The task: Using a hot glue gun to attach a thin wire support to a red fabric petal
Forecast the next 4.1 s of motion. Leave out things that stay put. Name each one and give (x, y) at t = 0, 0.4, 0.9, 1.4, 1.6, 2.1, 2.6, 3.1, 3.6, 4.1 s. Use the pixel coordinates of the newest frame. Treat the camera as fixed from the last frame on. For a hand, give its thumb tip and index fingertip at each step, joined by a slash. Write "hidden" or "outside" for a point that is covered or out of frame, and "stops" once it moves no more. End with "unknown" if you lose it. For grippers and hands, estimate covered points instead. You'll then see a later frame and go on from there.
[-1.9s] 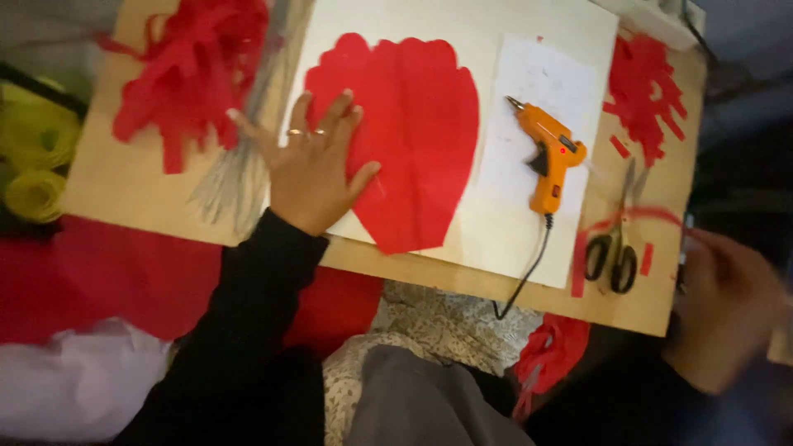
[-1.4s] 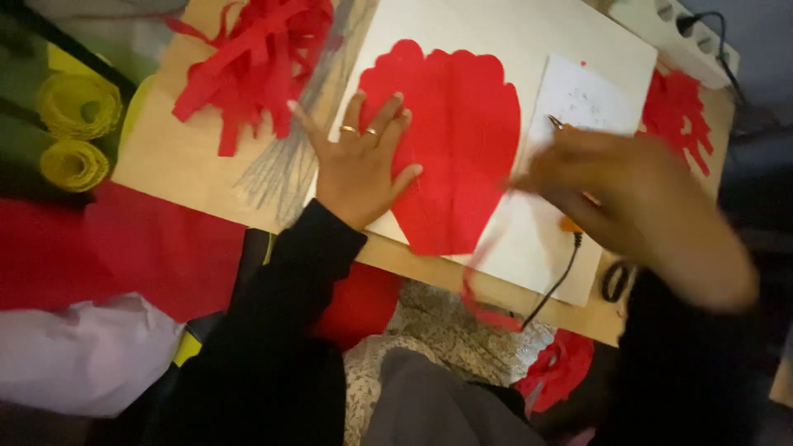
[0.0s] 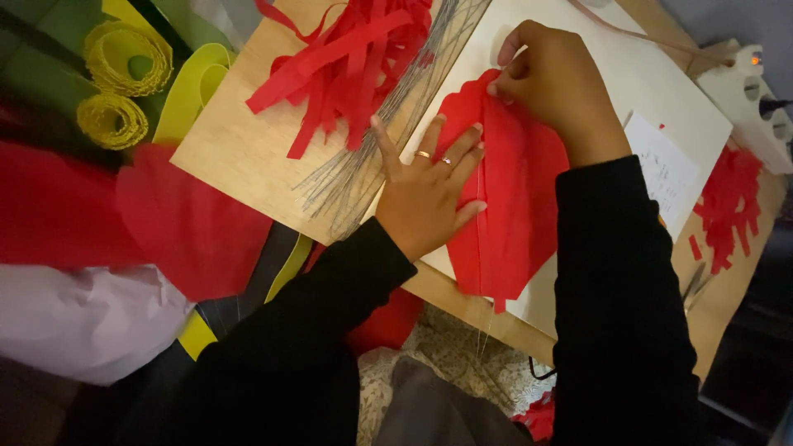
left hand: (493, 204)/(485, 143) (491, 204)/(486, 141) (491, 200)/(483, 139) (490, 199)/(483, 137) (492, 200)/(486, 138) (491, 202)/(486, 139) (485, 200)/(481, 144) (477, 200)/(483, 144) stops
right hand: (499, 86)/(506, 68) (531, 109)/(502, 92) (485, 117)/(490, 95) (501, 119)/(487, 86) (492, 114)/(488, 90) (528, 115)/(488, 83) (511, 117)/(486, 102) (497, 96)/(491, 103) (488, 139)/(482, 110) (485, 93)/(490, 112)

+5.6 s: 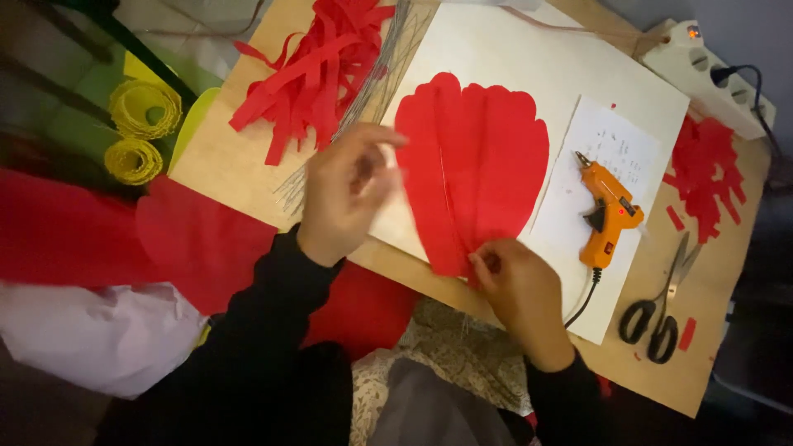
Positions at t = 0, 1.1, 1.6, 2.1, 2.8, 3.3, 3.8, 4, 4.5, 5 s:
long red fabric strip: (456, 186) (401, 1) (412, 11) (391, 39) (371, 54) stops
orange hot glue gun: (612, 201) (612, 204) (651, 209) (558, 161) (572, 158) (559, 157) (551, 149) (524, 138) (498, 133) (497, 132)
left hand: (400, 172)/(403, 144) outside outside/(405, 16) outside (451, 172)/(440, 139) (443, 176)/(440, 117) (446, 180)/(437, 93) (446, 180)/(436, 91) stops
right hand: (473, 259)/(480, 259) (602, 231)/(602, 246) (621, 251)/(614, 212) (541, 203)/(528, 180) (564, 200)/(546, 174) (549, 200)/(533, 175) (535, 178)/(521, 172) (507, 161)/(498, 164) (480, 148)/(473, 172) (478, 148)/(474, 167)

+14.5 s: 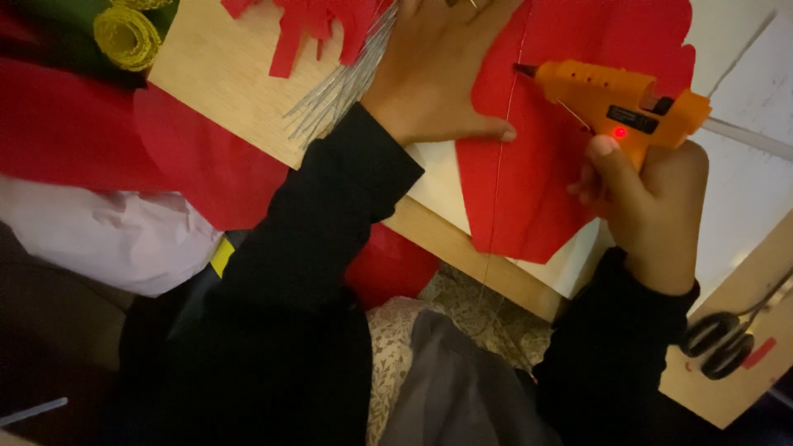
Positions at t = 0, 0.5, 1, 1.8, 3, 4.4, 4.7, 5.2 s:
orange hot glue gun: (623, 111) (626, 117) (629, 119) (634, 121) (625, 127) (643, 126) (668, 120) (792, 170)
right hand: (598, 135)/(589, 197) (600, 140)/(592, 196) (603, 140)/(597, 200) (607, 144)/(602, 199) (601, 150)/(593, 185) (612, 151)/(602, 182) (646, 147)/(618, 151) (778, 165)/(746, 226)

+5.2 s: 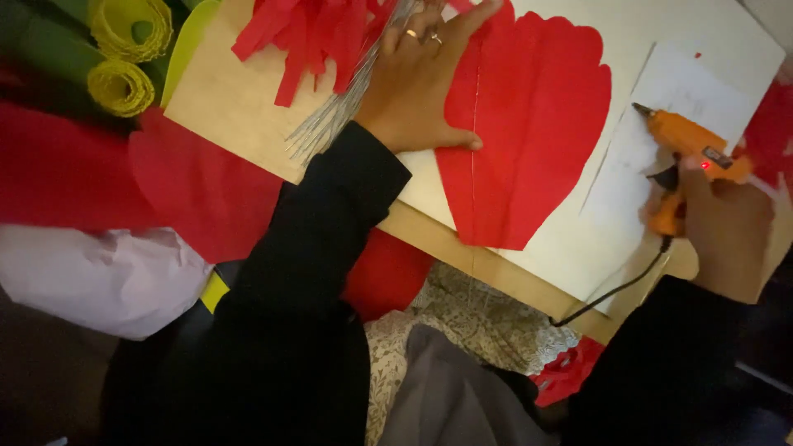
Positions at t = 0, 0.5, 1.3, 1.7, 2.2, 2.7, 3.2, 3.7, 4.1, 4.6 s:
long red fabric strip: (454, 4) (469, 19) (497, 113) (479, 126) stops
orange hot glue gun: (701, 155) (683, 159) stops
left hand: (486, 150)/(490, 8) (484, 148)/outside (484, 152)/outside (481, 146)/outside (480, 162)/(490, 0) (470, 86)/(486, 2) (476, 124)/(488, 4) (477, 130)/outside (480, 131)/outside (479, 137)/outside
right hand: (692, 153)/(680, 206) (472, 43)/(484, 16) (490, 120)/(515, 119) (478, 141)/(482, 113) (477, 142)/(486, 122) (480, 162)/(476, 154) (504, 121)/(489, 80) (497, 81)/(480, 59) (505, 68)/(487, 49) (497, 41)/(491, 44)

